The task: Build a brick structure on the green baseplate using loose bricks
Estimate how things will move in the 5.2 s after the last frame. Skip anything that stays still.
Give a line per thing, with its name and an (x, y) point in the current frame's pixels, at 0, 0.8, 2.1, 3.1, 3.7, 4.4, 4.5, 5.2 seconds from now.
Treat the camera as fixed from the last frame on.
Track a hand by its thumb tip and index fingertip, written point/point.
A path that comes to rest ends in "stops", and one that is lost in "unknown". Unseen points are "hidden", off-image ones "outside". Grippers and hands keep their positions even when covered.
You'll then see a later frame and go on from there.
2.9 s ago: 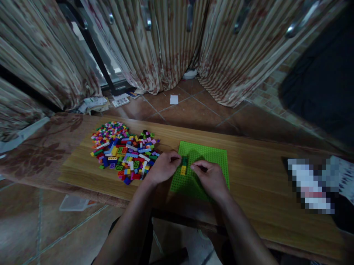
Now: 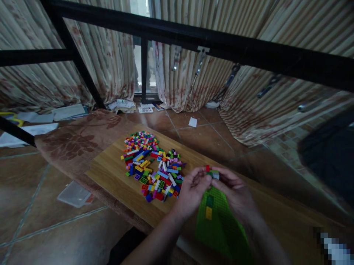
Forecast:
light grey brick: (216, 175) (210, 178) (204, 176) (212, 183) (213, 181) (234, 198) (230, 202) (223, 198)
dark green brick: (210, 174) (207, 176) (194, 179) hidden (202, 183) (188, 181) hidden hidden
small orange brick: hidden hidden hidden hidden (209, 185) (192, 179) (190, 179) hidden
left hand: (208, 173)/(209, 171) (210, 177)/(210, 179) (191, 168)/(194, 173) (209, 184)/(215, 182) (214, 188)/(212, 188) (192, 183)/(194, 181) (187, 182)/(191, 179) (202, 184)/(208, 181)
right hand: (213, 179)/(211, 169) (208, 182)/(207, 172) (201, 178)/(202, 171) (213, 185)/(209, 179) (214, 180)/(212, 177) (229, 198)/(231, 195) (228, 203)/(227, 198) (225, 202)/(220, 197)

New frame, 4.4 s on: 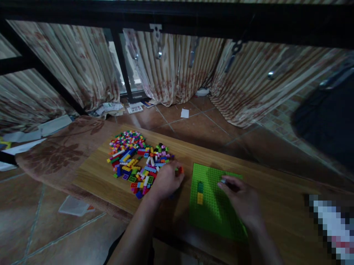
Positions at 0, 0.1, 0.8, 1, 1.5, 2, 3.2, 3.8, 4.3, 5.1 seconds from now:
light grey brick: (223, 181) (221, 185) (214, 183) (206, 179) (205, 180) stops
left hand: (181, 173)/(183, 172) (176, 174)/(180, 170) (190, 173)/(197, 169) (195, 174)/(202, 173) (200, 177)/(202, 176) (199, 179)/(201, 180) (200, 178)/(203, 179) (199, 177)/(202, 181) (198, 178)/(201, 181) (198, 175)/(201, 182)
right hand: (218, 182)/(221, 178) (218, 186)/(218, 182) (216, 186)/(211, 182) (209, 183)/(203, 179) (206, 184)/(200, 181) (206, 183)/(200, 180) (208, 183)/(204, 180) (207, 182)/(202, 180) (207, 183)/(202, 180) (210, 182)/(206, 176)

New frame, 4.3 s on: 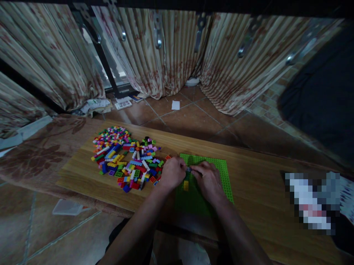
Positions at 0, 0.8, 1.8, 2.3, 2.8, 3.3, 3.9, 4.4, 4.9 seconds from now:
dark green brick: hidden hidden (162, 180) (160, 179) (181, 159) (205, 160) (198, 169) (196, 169) hidden
long red brick: hidden hidden (162, 175) (170, 167) (178, 159) (182, 162) hidden hidden (166, 170)
left hand: (184, 166)/(188, 169) (183, 164)/(187, 170) (123, 141)/(128, 141) (131, 143)/(134, 143) (180, 167)/(181, 165) (182, 169)/(186, 170) (172, 168)/(179, 164) (190, 166)/(194, 166) (192, 166)/(195, 168)
right hand: (192, 170)/(189, 168) (195, 169)/(192, 164) (172, 177)/(167, 173) (162, 180)/(159, 178) (182, 162)/(181, 158) (202, 165)/(200, 159) (199, 173)/(194, 167) stops

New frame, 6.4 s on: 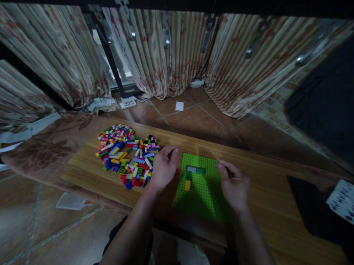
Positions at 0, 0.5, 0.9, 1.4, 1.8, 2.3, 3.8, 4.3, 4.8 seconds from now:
long red brick: (169, 170) (169, 170) (169, 170) (166, 171) (214, 161) (203, 178) (199, 174) stops
left hand: (177, 150)/(181, 149) (121, 138)/(125, 138) (111, 139)/(116, 139) (120, 140)/(122, 139) (170, 153)/(174, 152) (187, 163)/(190, 163) (189, 170)/(189, 166) stops
right hand: (220, 165)/(215, 162) (168, 183)/(163, 180) (156, 189)/(154, 185) (171, 172)/(169, 172) (216, 163)/(214, 161) (210, 180)/(205, 181) (204, 177)/(202, 176) (203, 176)/(202, 172) (204, 173)/(202, 170)

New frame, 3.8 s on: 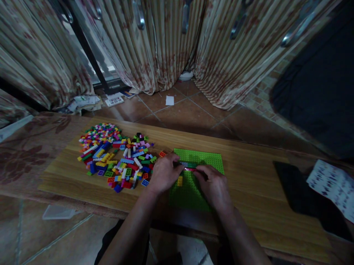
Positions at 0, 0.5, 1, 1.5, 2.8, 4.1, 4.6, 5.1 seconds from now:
dark green brick: (192, 165) (192, 165) (192, 165) (192, 165) (192, 165) (192, 165) (201, 155) (193, 162)
left hand: (181, 166)/(181, 162) (182, 166)/(181, 162) (182, 166)/(181, 162) (182, 166)/(182, 163) (187, 165)/(182, 160) (165, 148)/(168, 149) (170, 153)/(174, 154) (178, 159)/(180, 159)
right hand: (196, 171)/(194, 171) (195, 170)/(194, 166) (196, 168)/(194, 164) (194, 167)/(193, 166) (194, 165)/(194, 168) (207, 158)/(206, 153) (200, 159)/(200, 156) (197, 162)/(194, 160)

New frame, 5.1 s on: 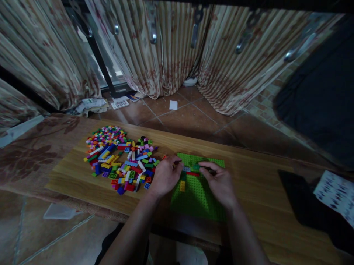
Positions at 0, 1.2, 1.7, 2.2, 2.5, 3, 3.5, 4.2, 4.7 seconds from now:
left hand: (181, 163)/(183, 163) (184, 168)/(187, 169) (188, 169)/(186, 168) (188, 169)/(188, 168) (186, 162)/(187, 167) (129, 139)/(141, 148) (85, 145)/(97, 149) (93, 145)/(101, 148) (108, 144)/(112, 147)
right hand: (200, 168)/(198, 165) (196, 168)/(192, 170) (195, 169)/(191, 172) (201, 167)/(196, 166) (207, 166)/(201, 165) (188, 172)/(186, 169) (149, 190)/(147, 185) (142, 171)/(142, 170) (143, 170)/(141, 172)

